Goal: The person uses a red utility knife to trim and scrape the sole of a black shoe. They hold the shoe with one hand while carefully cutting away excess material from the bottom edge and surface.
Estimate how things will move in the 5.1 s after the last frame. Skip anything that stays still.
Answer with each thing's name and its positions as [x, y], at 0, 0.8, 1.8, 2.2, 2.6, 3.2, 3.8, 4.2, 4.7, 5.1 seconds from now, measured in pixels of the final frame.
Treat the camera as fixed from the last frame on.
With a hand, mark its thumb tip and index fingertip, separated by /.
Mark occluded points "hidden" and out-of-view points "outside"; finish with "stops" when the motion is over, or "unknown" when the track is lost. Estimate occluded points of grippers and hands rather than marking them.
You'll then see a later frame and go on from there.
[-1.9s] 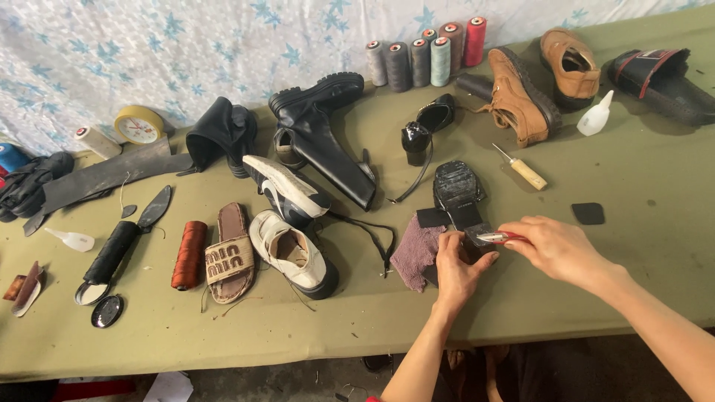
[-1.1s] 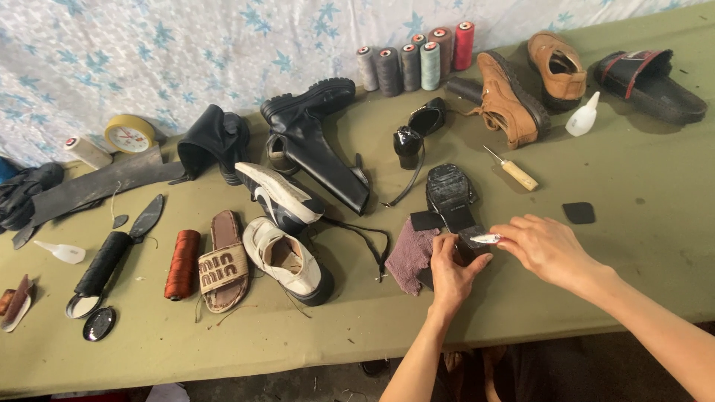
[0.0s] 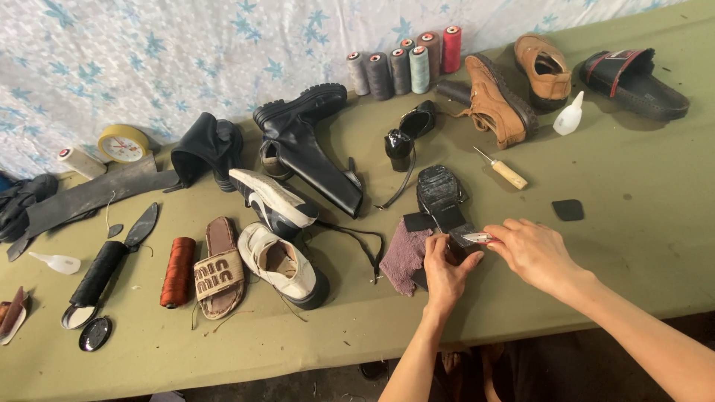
red-handled cutting tool: [481, 238] [489, 246] [494, 257] [500, 257] [515, 252] [500, 255] [500, 255] [502, 258] [511, 242] [503, 251]
left hand: [480, 255]/[455, 243] [482, 256]/[453, 240] [480, 257]/[460, 233] [480, 257]/[460, 235] [480, 258]/[464, 235] stops
right hand: [490, 244]/[488, 236] [493, 255]/[494, 245] [489, 266]/[493, 254] [494, 266]/[496, 253] [513, 261]/[514, 247] [499, 263]/[500, 252] [496, 264]/[497, 254] [502, 268]/[502, 259] [513, 250]/[507, 246] [504, 258]/[502, 249]

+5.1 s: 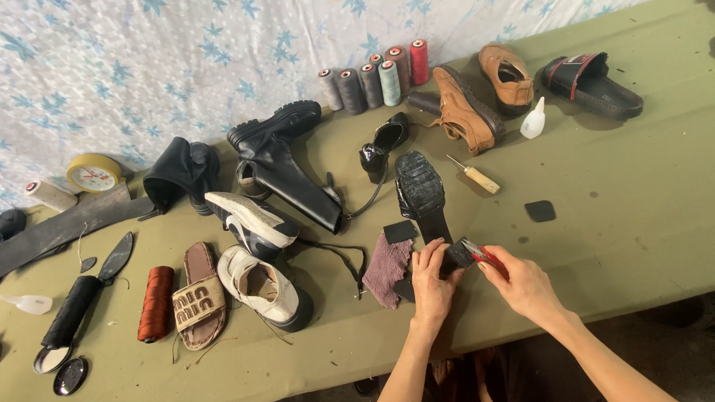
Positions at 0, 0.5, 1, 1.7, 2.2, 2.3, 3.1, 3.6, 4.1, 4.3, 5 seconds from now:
red-handled cutting tool: [484, 257] [483, 257] [497, 251] [488, 260] [483, 266] [488, 258] [487, 265] [488, 257] [486, 257] [483, 257] [484, 263]
right hand: [486, 264]/[483, 255] [485, 269]/[481, 259] [494, 259]/[495, 253] [489, 270]/[487, 264] [483, 274]/[482, 267] [487, 268]/[488, 262] [487, 271]/[485, 265] [488, 264]/[485, 257] [485, 263]/[484, 258] [483, 266]/[480, 259] [483, 274]/[485, 269]

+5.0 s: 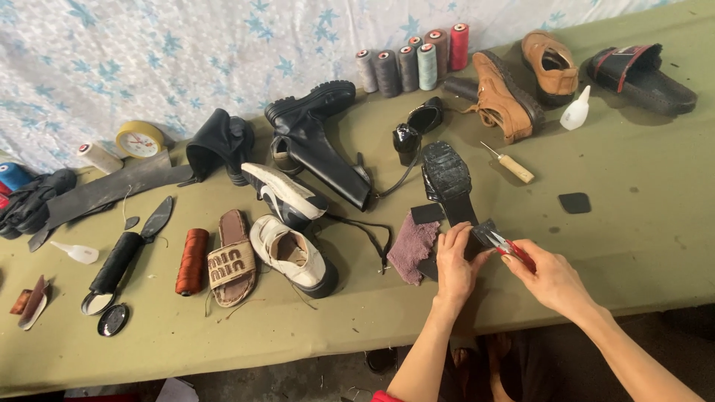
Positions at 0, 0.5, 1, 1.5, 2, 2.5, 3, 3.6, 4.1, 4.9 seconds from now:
red-handled cutting tool: [509, 248] [507, 248] [506, 247] [513, 257] [515, 252] [508, 254] [508, 253] [510, 255] [518, 236] [505, 241]
left hand: [491, 248]/[472, 227] [492, 252]/[472, 228] [492, 251]/[471, 228] [492, 249]/[467, 227] [488, 242]/[463, 226] [487, 241]/[461, 226] [487, 242]/[459, 225] [486, 239]/[457, 224] [487, 247]/[468, 224] [488, 248]/[471, 227]
right hand: [508, 258]/[509, 255] [509, 256]/[507, 252] [505, 254]/[505, 252] [506, 262]/[512, 253] [509, 263]/[514, 253] [504, 265]/[512, 253] [503, 266]/[512, 253] [503, 267]/[513, 253] [520, 243]/[509, 245] [505, 250]/[504, 259]

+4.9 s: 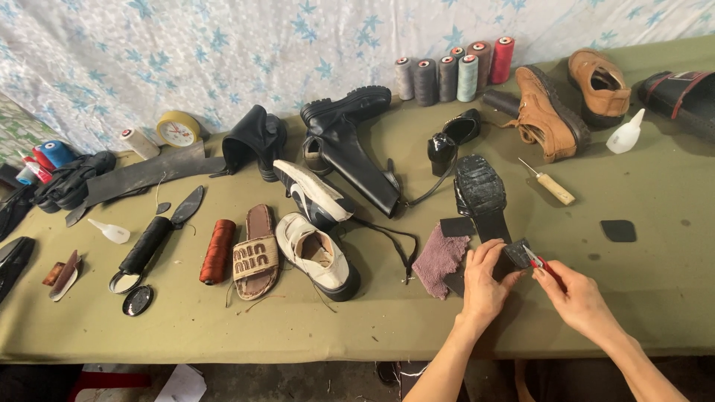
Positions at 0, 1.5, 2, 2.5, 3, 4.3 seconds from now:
red-handled cutting tool: [540, 265] [560, 261] [549, 259] [538, 262] [540, 265] [541, 267]

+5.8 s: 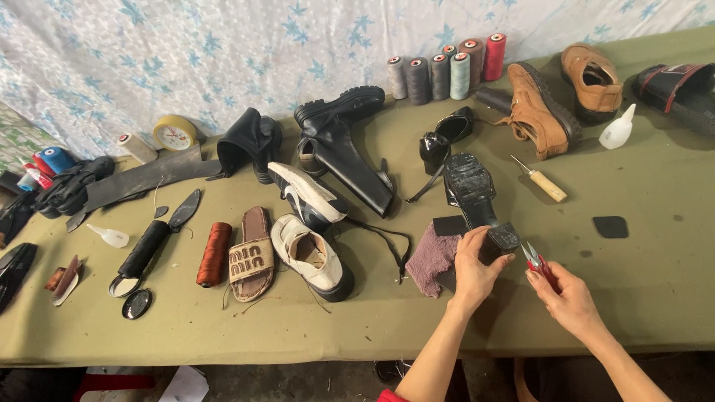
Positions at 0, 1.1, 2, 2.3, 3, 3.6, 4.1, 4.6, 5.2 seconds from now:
black block-heeled sandal: [476, 201] [482, 210] [478, 203] [480, 203] [489, 203] stops
left hand: [512, 255]/[494, 230] [513, 263]/[491, 229] [509, 266]/[496, 239] [511, 267]/[499, 240] [509, 269]/[505, 242] stops
right hand: [530, 274]/[532, 286] [532, 275]/[533, 285] [528, 273]/[533, 286] [531, 279]/[535, 290] [529, 281]/[536, 291] [536, 279]/[543, 290] stops

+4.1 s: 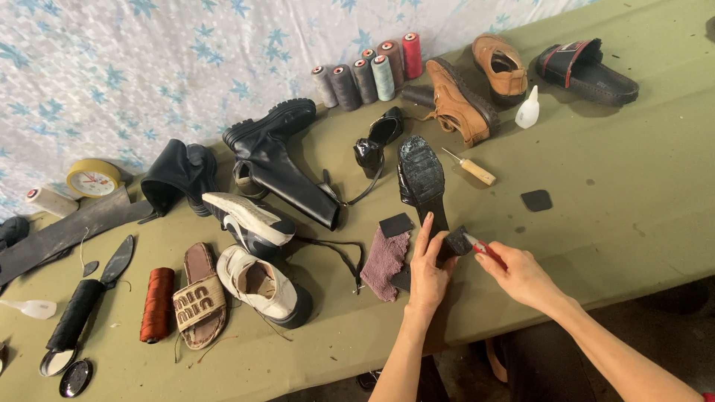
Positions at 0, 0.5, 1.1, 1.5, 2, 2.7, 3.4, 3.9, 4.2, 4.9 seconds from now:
red-handled cutting tool: [484, 250] [483, 251] [484, 247] [487, 244] [485, 248] [478, 251] [479, 252] [480, 248] [484, 249] [514, 227]
right hand: [480, 259]/[489, 269] [481, 263]/[490, 274] [482, 259]/[493, 271] [484, 257]/[496, 268] [480, 255]/[492, 269] [475, 260]/[489, 276] [475, 259]/[488, 273] [476, 257]/[493, 269] [484, 259]/[503, 269] [504, 233]/[525, 249]

